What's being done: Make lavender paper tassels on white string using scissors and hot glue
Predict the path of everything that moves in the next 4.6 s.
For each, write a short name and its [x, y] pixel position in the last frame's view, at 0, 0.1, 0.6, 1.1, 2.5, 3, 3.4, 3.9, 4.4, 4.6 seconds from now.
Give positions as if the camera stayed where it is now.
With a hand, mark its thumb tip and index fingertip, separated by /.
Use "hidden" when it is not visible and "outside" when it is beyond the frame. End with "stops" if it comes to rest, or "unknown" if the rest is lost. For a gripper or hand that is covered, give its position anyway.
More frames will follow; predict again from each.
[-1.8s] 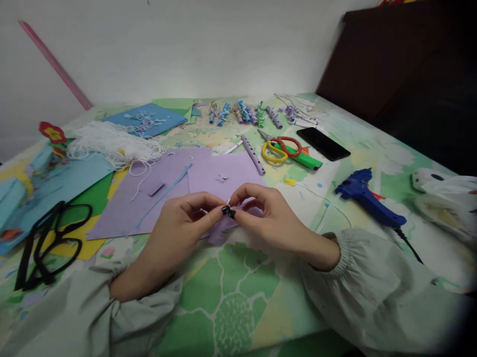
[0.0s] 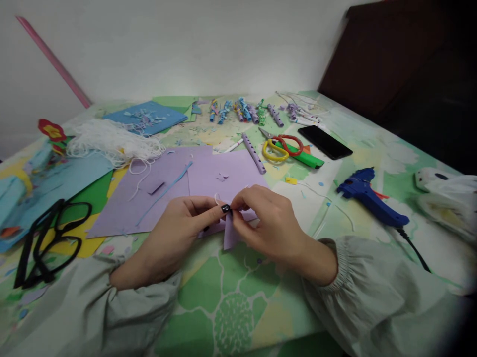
short white string: [218, 199] [216, 199] [215, 199] [216, 200] [221, 201] [228, 208] [218, 201] stops
left hand: [231, 214]/[228, 222] [229, 214]/[229, 219] [228, 213]/[233, 209] [225, 206]/[223, 220] [233, 210]/[232, 211] [234, 203]/[228, 219] [240, 212]/[230, 220] [235, 206]/[228, 218] [236, 207]/[227, 219] [236, 211]/[228, 221]
right hand: [237, 210]/[233, 214] [236, 211]/[232, 213] [232, 216]/[227, 204] [236, 213]/[229, 212] [233, 213]/[231, 211] [238, 213]/[232, 211] [238, 211]/[234, 214] [231, 218]/[226, 207] [234, 211]/[229, 209] [235, 211]/[230, 211]

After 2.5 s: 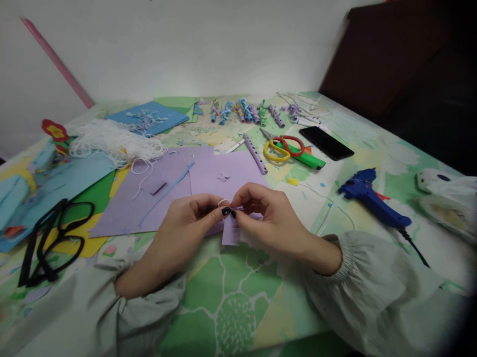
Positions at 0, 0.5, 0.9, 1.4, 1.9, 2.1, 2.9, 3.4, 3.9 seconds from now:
short white string: [223, 201] [230, 208] [220, 201] [218, 199] [219, 200] [220, 201] [218, 200] [218, 199] [223, 201]
left hand: [236, 211]/[234, 212] [236, 203]/[230, 219] [242, 212]/[233, 220] [237, 207]/[230, 218] [238, 207]/[229, 220] [238, 211]/[230, 221] [237, 214]/[227, 219] [235, 210]/[230, 215] [240, 208]/[232, 219]

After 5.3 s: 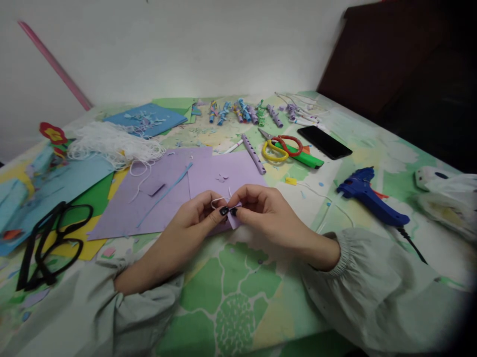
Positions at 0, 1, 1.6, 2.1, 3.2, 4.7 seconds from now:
fringed lavender paper strip: [233, 220] [233, 221] [234, 219] [232, 218] [235, 214] [232, 203]
short white string: [218, 200] [218, 206] [223, 209] [223, 215] [215, 206] [223, 221]
left hand: [234, 208]/[230, 213] [226, 213]/[227, 215] [228, 213]/[234, 213] [227, 216]/[228, 217] [202, 195]/[201, 201] [232, 212]/[232, 211]
right hand: [237, 215]/[230, 208] [232, 214]/[230, 211] [235, 211]/[230, 205] [233, 215]/[230, 205] [238, 209]/[233, 202] [236, 212]/[231, 197]

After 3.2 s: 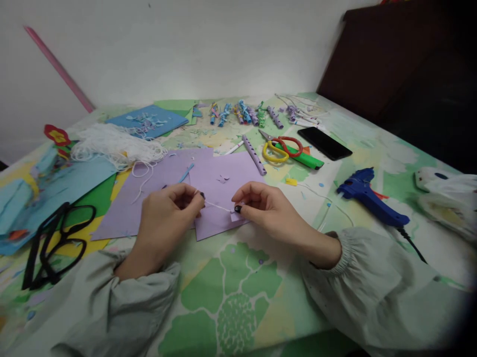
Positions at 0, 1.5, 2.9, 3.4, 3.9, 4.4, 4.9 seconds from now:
fringed lavender paper strip: [236, 214] [233, 203] [237, 210] [241, 214] [240, 225] [239, 223] [239, 221]
short white string: [217, 206] [225, 221] hidden hidden [232, 235] [233, 230] [231, 231]
left hand: [204, 195]/[202, 202] [233, 212]/[233, 211] [235, 223]/[232, 229] [235, 232]/[232, 231] [238, 228]/[234, 234] [237, 222]/[238, 230] [241, 222]/[238, 228]
right hand: [239, 209]/[234, 203] [237, 212]/[232, 198] [232, 214]/[233, 212] [234, 225]/[227, 215] [241, 220]/[236, 221] [238, 219]/[236, 219] [237, 216]/[233, 214]

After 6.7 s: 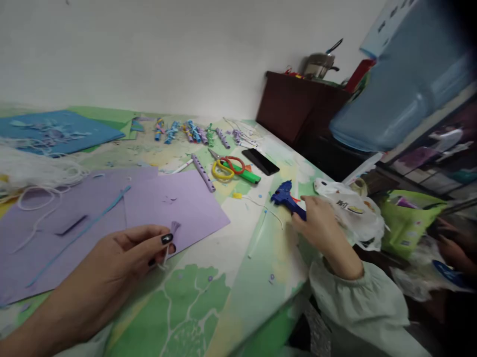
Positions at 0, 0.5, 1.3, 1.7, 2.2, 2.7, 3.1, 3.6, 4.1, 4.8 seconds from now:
short white string: [165, 260] [154, 263] [167, 257] [168, 258] [170, 257] [170, 258] [171, 258] [170, 258] [171, 259] [172, 253]
blue hot glue gun: [289, 201] [290, 196] [253, 263] [250, 262] [247, 263] [246, 264] [247, 264] [246, 265] [243, 266] [266, 249]
left hand: [174, 238]/[170, 235] [175, 232]/[171, 233] [178, 241]/[177, 240] stops
right hand: [299, 212]/[297, 203] [295, 207]/[293, 206] [234, 291]/[234, 282] [231, 287]/[234, 285] [230, 283]/[230, 283] [229, 283]/[227, 285] [229, 285]/[230, 286] [230, 282]/[232, 283] [228, 284]/[229, 285] [250, 258]/[251, 258]

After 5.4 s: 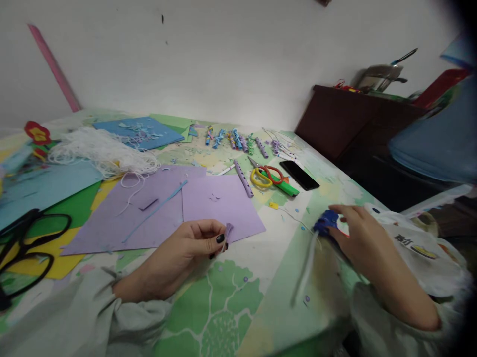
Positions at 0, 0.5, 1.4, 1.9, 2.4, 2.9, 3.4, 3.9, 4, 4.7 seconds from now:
fringed lavender paper strip: [228, 230] [232, 236] [234, 239] [234, 242] [237, 243] [236, 242] [236, 241] stops
short white string: [222, 249] [221, 255] [222, 259] [221, 264] [224, 266] stops
blue hot glue gun: [327, 224] [332, 235] stops
left hand: [236, 243]/[228, 238] [236, 247]/[230, 245] [238, 245]/[227, 249] [235, 248]/[231, 254] stops
right hand: [327, 226]/[324, 213] [228, 243]/[232, 238] [225, 250]/[232, 246] [225, 250]/[233, 246] [230, 249]/[236, 246] [232, 248]/[235, 247] [231, 248]/[236, 247] [234, 246]/[238, 247] stops

